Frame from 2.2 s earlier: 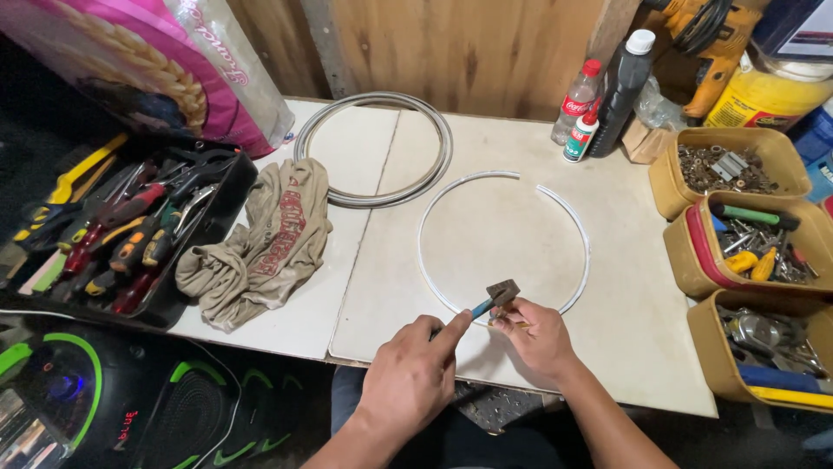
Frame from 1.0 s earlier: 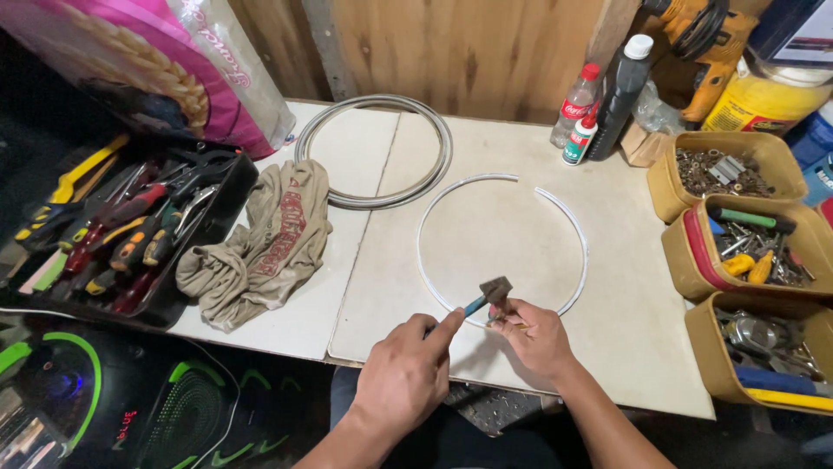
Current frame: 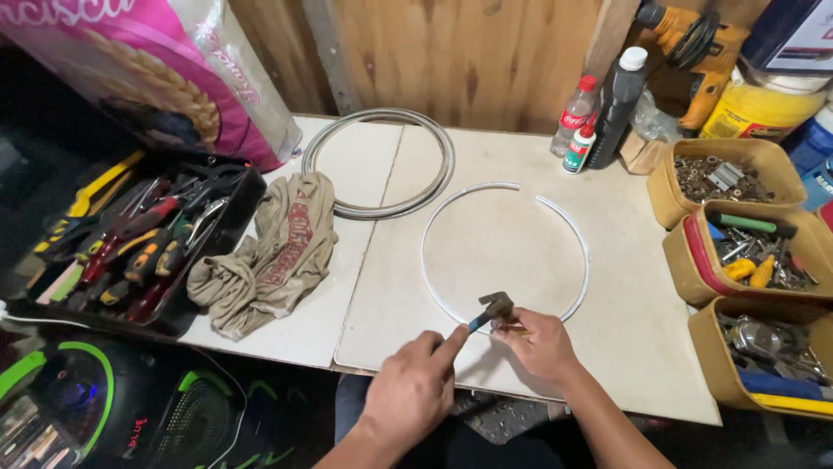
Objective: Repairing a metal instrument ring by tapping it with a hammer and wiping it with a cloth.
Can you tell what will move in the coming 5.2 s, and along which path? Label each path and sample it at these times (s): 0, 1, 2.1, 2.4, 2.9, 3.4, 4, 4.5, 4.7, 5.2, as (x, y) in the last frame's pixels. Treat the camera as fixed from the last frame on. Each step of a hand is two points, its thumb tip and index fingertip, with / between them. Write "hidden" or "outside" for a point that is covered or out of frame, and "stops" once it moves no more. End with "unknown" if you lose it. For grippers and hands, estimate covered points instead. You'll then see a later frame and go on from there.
claw hammer with blue handle: (480, 320) (446, 318) (491, 309) (487, 317) (451, 313) (446, 317) (441, 298) (452, 295) (459, 301) (451, 296)
short chisel with red-brown handle: (501, 322) (513, 308) (508, 314) (506, 319) (506, 313) (511, 302) (548, 295) (518, 281) (515, 282) (507, 286)
thin open metal ring with gap: (504, 261) (504, 261) (504, 261) (504, 261) (504, 261) (504, 261) (504, 261) (516, 235) stops
left hand: (444, 366)/(468, 328) (428, 357)/(433, 325) (453, 360)/(473, 316) (452, 363)/(475, 323) (431, 353)/(437, 320) (429, 356)/(431, 324) (422, 330)/(428, 303) (432, 326)/(439, 301) (435, 332)/(443, 306) (428, 328)/(436, 301)
right hand: (494, 332)/(490, 316) (505, 324)/(506, 310) (503, 329)/(500, 317) (503, 330)/(502, 321) (500, 328)/(501, 309) (505, 299)/(516, 310) (535, 302)/(533, 297) (509, 289)/(510, 279) (506, 292)/(508, 279) (497, 300)/(500, 277)

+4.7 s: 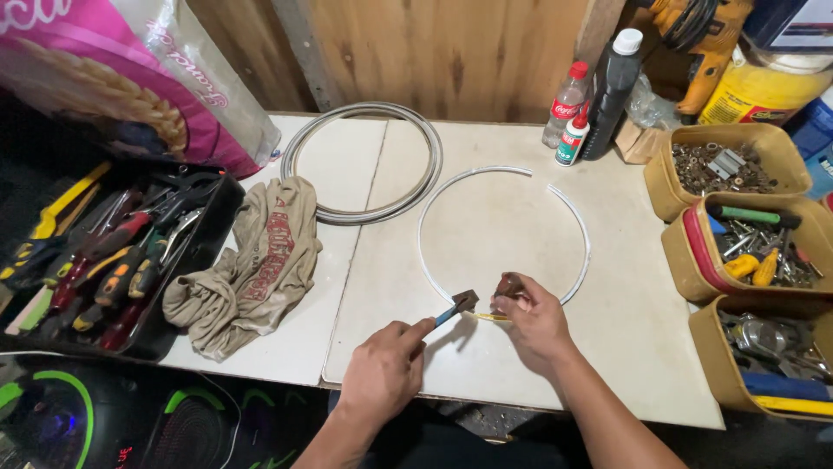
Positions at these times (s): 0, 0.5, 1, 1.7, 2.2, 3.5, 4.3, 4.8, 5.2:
claw hammer with blue handle: (448, 314) (439, 309) (437, 309) (442, 313) (436, 317) (435, 316) (464, 294) stops
left hand: (424, 347)/(431, 320) (416, 344)/(423, 315) (414, 343)/(422, 314) (420, 348)/(426, 318) (415, 351)/(420, 323) (414, 352)/(419, 323) (442, 332)/(448, 297) stops
right hand: (497, 299)/(499, 284) (489, 308)/(491, 282) (489, 309)/(493, 274) (490, 307)/(492, 277) (491, 307)/(496, 277) (487, 307)/(486, 287) stops

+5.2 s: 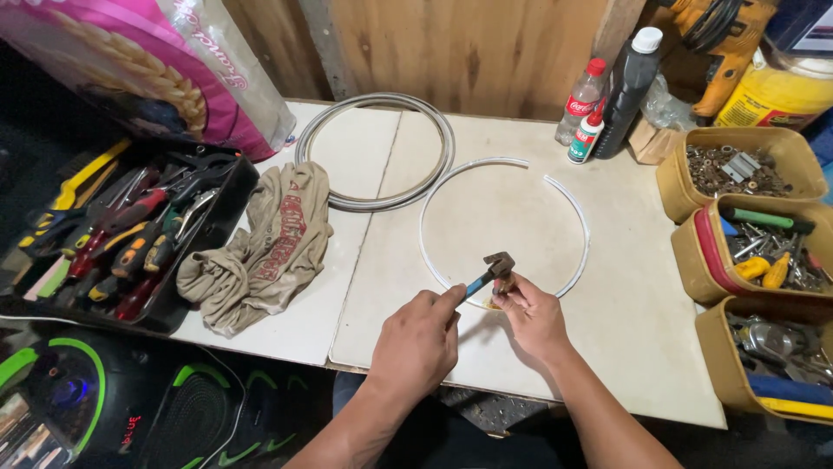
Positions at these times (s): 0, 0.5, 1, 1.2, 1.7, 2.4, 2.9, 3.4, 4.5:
claw hammer with blue handle: (478, 283) (481, 282) (481, 276) (481, 280) (480, 280) (481, 281) (454, 295) (424, 298) (411, 291)
short chisel with red-brown handle: (502, 285) (500, 287) (501, 287) (501, 286) (501, 285) (499, 287) (536, 272) (540, 292) (508, 297)
left hand: (453, 321)/(462, 287) (452, 320)/(464, 286) (452, 317)/(467, 280) (453, 319)/(464, 283) (453, 319)/(463, 283) (449, 321)/(463, 285) (433, 331)/(439, 301) (405, 331)/(409, 302) (399, 326)/(399, 295)
right hand: (495, 299)/(494, 283) (495, 300)/(494, 288) (496, 300)/(494, 295) (494, 300)/(493, 296) (495, 298)/(495, 297) (494, 301)/(491, 292) (529, 283)/(531, 269) (532, 304)/(538, 293) (502, 309)/(502, 299)

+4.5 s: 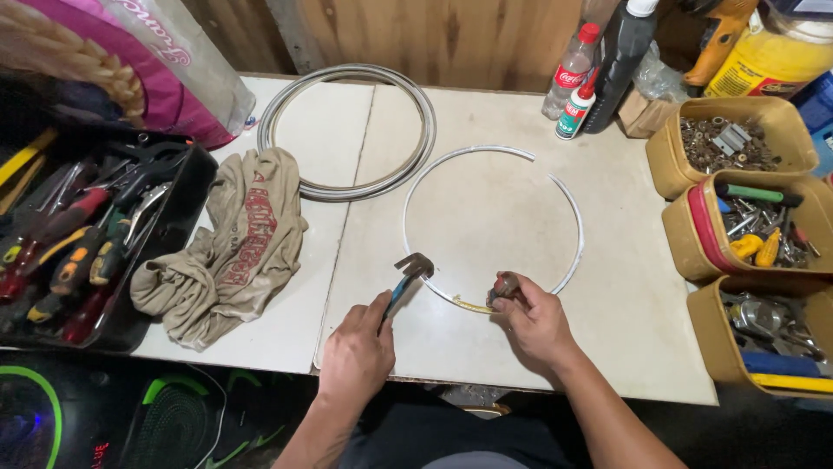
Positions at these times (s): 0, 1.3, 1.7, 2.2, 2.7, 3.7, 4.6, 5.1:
claw hammer with blue handle: (400, 288) (472, 288) (481, 289) (483, 290) (484, 290) (488, 298) (500, 299) (481, 309)
short chisel with red-brown handle: (502, 288) (501, 295) (502, 291) (502, 293) (502, 294) (497, 299) stops
left hand: (389, 325)/(387, 293) (444, 329)/(453, 290) (453, 329)/(465, 291) (453, 332)/(464, 293) (453, 330)/(465, 293) (452, 342)/(468, 301) (455, 346)/(477, 305) (448, 352)/(461, 311)
right hand: (497, 301)/(497, 290) (495, 308)/(493, 308) (496, 308)/(492, 302) (495, 309)/(491, 304) (496, 309)/(492, 301) (495, 312)/(491, 306) (494, 314)/(489, 301) (492, 315)/(490, 311)

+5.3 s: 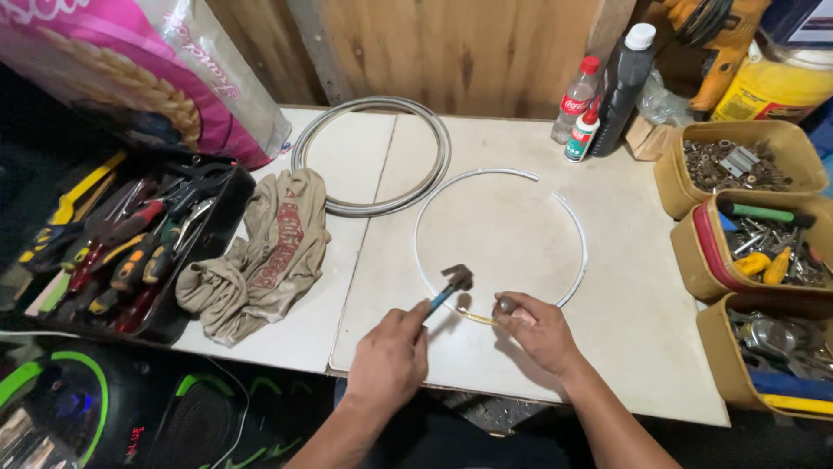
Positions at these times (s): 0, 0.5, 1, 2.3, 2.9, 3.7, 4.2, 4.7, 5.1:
claw hammer with blue handle: (441, 297) (422, 303) stops
left hand: (425, 335)/(428, 302) (407, 338)/(408, 306) stops
right hand: (498, 321)/(497, 299) (508, 294)/(508, 288) (515, 314)/(517, 291) (502, 318)/(503, 292) (494, 313)/(496, 290) (500, 310)/(503, 298) (510, 308)/(515, 294) stops

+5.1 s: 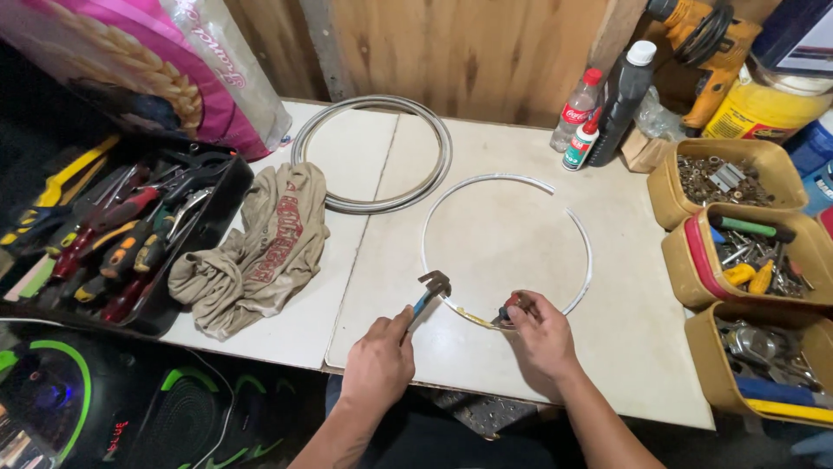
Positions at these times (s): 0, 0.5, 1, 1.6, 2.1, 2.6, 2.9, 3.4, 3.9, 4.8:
claw hammer with blue handle: (422, 304) (423, 302) (420, 300) (420, 301) (421, 295) (479, 303) (443, 301) (415, 312) (399, 302) (378, 304)
short chisel with red-brown handle: (513, 306) (513, 308) (512, 309) (510, 309) (493, 312) (490, 306) (494, 306) (496, 303) (531, 311) (499, 333)
left hand: (406, 339)/(408, 307) (408, 340)/(408, 308) (405, 339)/(407, 306) (405, 339)/(407, 306) (405, 332)/(410, 302) (448, 349)/(463, 313) (424, 341)/(430, 308) (397, 347)/(401, 314) (382, 339)/(386, 308) (370, 343)/(373, 307)
right hand: (511, 310)/(513, 296) (511, 311)/(513, 295) (511, 312)/(513, 299) (504, 318)/(506, 301) (486, 326)/(486, 306) (483, 325)/(482, 314) (486, 317)/(484, 309) (490, 306)/(487, 303) (515, 320)/(520, 312) (486, 335)/(485, 324)

